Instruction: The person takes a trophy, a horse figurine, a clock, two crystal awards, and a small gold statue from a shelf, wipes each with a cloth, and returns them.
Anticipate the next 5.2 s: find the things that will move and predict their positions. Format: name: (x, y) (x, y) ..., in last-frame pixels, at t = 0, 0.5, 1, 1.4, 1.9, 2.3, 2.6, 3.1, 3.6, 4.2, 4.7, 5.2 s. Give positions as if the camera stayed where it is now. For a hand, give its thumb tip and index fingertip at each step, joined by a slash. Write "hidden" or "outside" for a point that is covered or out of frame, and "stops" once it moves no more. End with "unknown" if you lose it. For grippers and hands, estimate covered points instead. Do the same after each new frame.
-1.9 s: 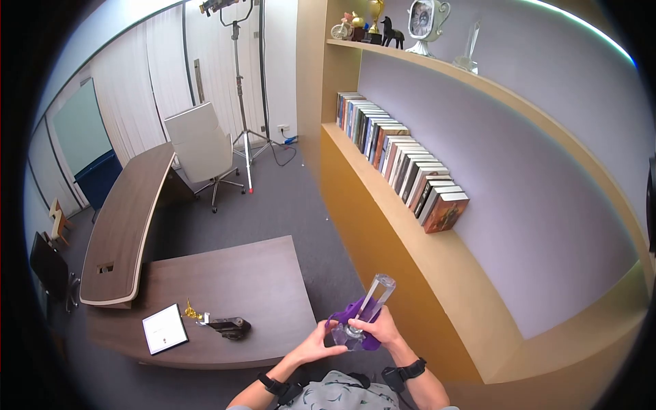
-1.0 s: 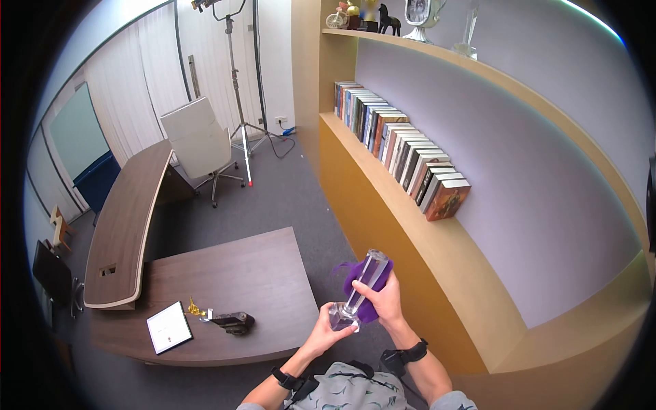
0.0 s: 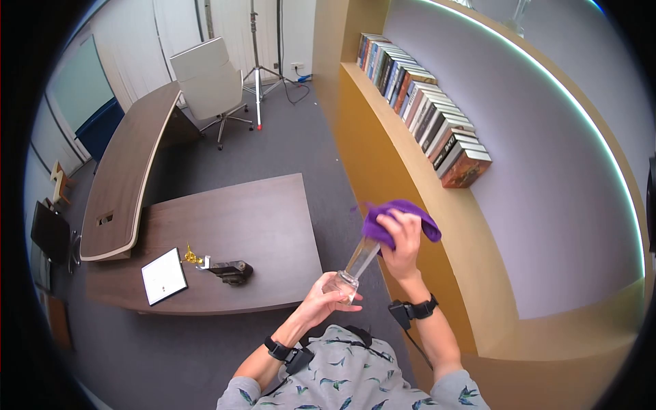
clear crystal column award: (357, 264) (355, 252) (348, 243) (357, 248) (363, 259) (346, 275) (336, 264) (326, 259) (334, 277) (319, 266) (323, 258) (325, 262)
purple cloth: (402, 219) (345, 251) (360, 252) (354, 250) (361, 262) (342, 287) (351, 267) (350, 270) (338, 299) (348, 277) (345, 274) (350, 287)
left hand: (345, 294)/(348, 275) (337, 291)/(346, 276) (334, 284)/(335, 265) (345, 292)/(340, 270) (323, 279)/(318, 258) (351, 259)/(359, 233) (353, 250)/(348, 230) (336, 243)/(327, 222) (334, 256)/(339, 233) (317, 221)/(310, 215) (324, 218)/(308, 211) (334, 237)/(334, 230)
right hand: (383, 234)/(383, 218) (370, 227)/(351, 226) (379, 237)/(360, 232) (350, 262)/(353, 239) (353, 271)/(355, 255) (339, 292)/(334, 270) (332, 289)/(334, 263) (336, 286)/(334, 262) (344, 305)/(318, 283) (336, 311)/(335, 273) (331, 302)/(336, 272) (341, 312)/(332, 287)

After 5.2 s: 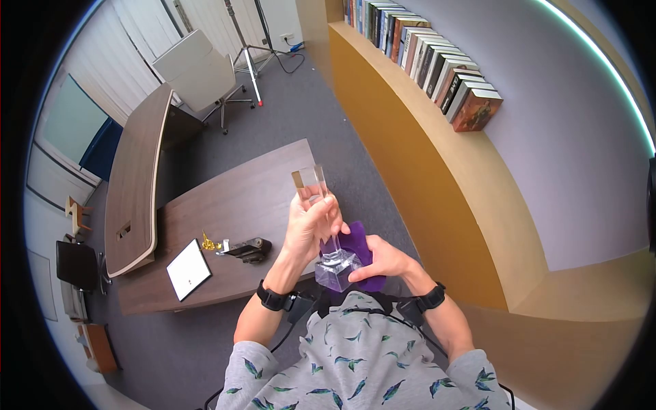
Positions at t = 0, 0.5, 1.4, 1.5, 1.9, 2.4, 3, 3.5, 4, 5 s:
clear crystal column award: (324, 228) (313, 218) (318, 222) (318, 221) (330, 213) (346, 206) (415, 213) (462, 200) hidden hidden
purple cloth: (359, 251) (349, 241) (347, 258) (346, 258) (342, 260) (377, 248) (432, 257) (483, 252) (478, 230) (485, 199)
left hand: (329, 199)/(329, 191) (317, 185)/(309, 186) (315, 199)/(313, 179) (314, 202)/(317, 181) (324, 199)/(337, 176) (354, 186)/(352, 188) (443, 216)/(433, 193) (492, 198)/(481, 182) unknown
right hand: (350, 279)/(339, 253) (342, 261)/(346, 244) (362, 225)/(336, 234) (364, 228)/(337, 234) (359, 240)/(343, 228) (358, 244)/(375, 227) (409, 262)/(431, 233) (464, 259)/(482, 232) (472, 227)/(476, 219) (482, 192)/(487, 190)

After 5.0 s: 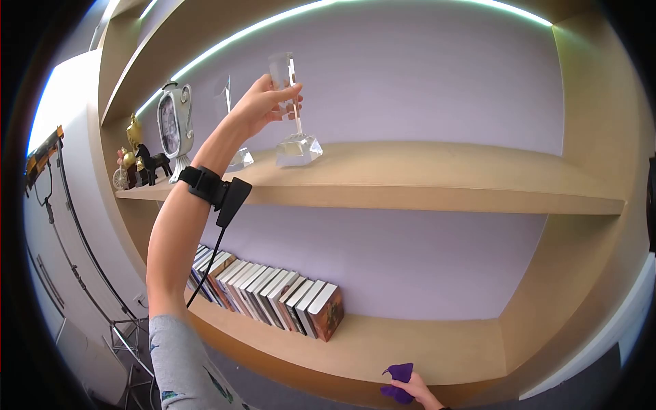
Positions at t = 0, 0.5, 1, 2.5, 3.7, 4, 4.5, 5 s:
clear crystal column award: (291, 113) (294, 112) (295, 115) (295, 128) stops
purple cloth: (399, 381) (396, 380) (400, 384) outside outside outside outside outside
left hand: (301, 84)/(289, 87) (305, 85)/(291, 87) (309, 89)/(289, 91) outside unknown
right hand: (391, 382)/(393, 373) (387, 381)/(388, 372) (391, 384)/(392, 376) outside/(424, 407) outside outside outside outside

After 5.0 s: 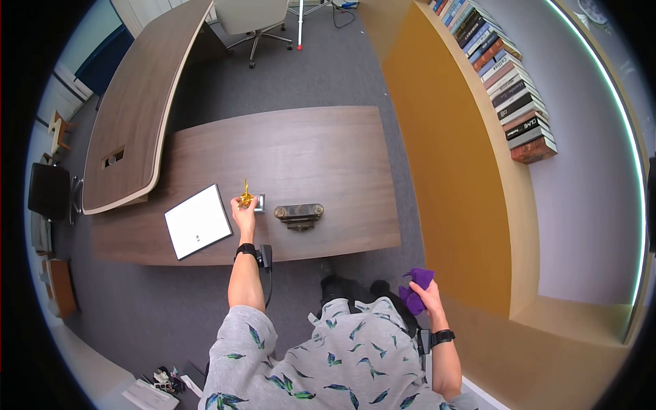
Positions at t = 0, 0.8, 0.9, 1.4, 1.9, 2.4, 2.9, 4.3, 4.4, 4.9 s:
purple cloth: (416, 290) (439, 242) (453, 239) (473, 290) (492, 286) (489, 284) (481, 293) (514, 286) (515, 286) (525, 286)
gold dancer statue on crystal base: (249, 200) (338, 222) (407, 245) (509, 285) (516, 279) (514, 266) (542, 286) (521, 304) (521, 303) (534, 295)
left hand: (256, 198)/(240, 198) (307, 208)/(300, 191) (366, 222)/(362, 204) (497, 265)/(490, 250) (508, 249)/(497, 250) (503, 239)/(491, 243) (531, 254)/(523, 260) (494, 292)/(484, 304) (492, 292)/(483, 302) (488, 325)/(502, 280)
right hand: (411, 283)/(415, 272) (436, 239)/(436, 223) (450, 239)/(449, 219) (464, 303)/(463, 274) (482, 291)/(487, 271) (476, 293)/(498, 275) (496, 290)/(485, 270) (512, 293)/(516, 264) (512, 292)/(519, 265) (523, 286)/(534, 266)

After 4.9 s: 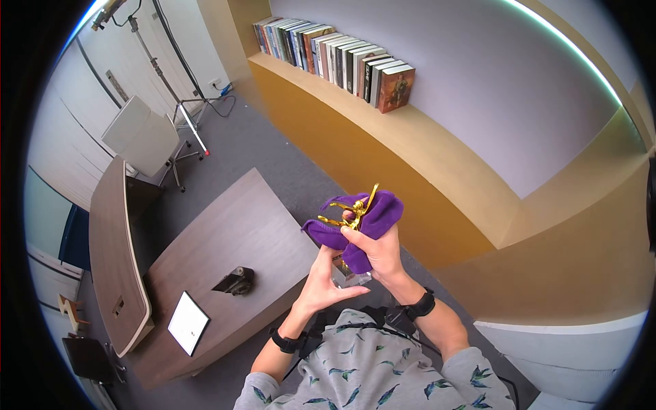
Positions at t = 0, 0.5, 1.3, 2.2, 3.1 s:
purple cloth: (359, 229) (351, 233) (375, 206) (359, 228) (340, 230)
gold dancer statue on crystal base: (352, 234) (336, 237) (335, 241) (318, 241) (323, 243)
left hand: (366, 291)/(345, 238) (342, 289)/(335, 255) (315, 283)/(333, 263) (297, 281)/(323, 266) (303, 267)/(317, 254)
right hand: (345, 232)/(357, 202) (356, 229)/(347, 207) (381, 191)/(370, 177) (364, 217)/(354, 209) (343, 214)/(347, 206)

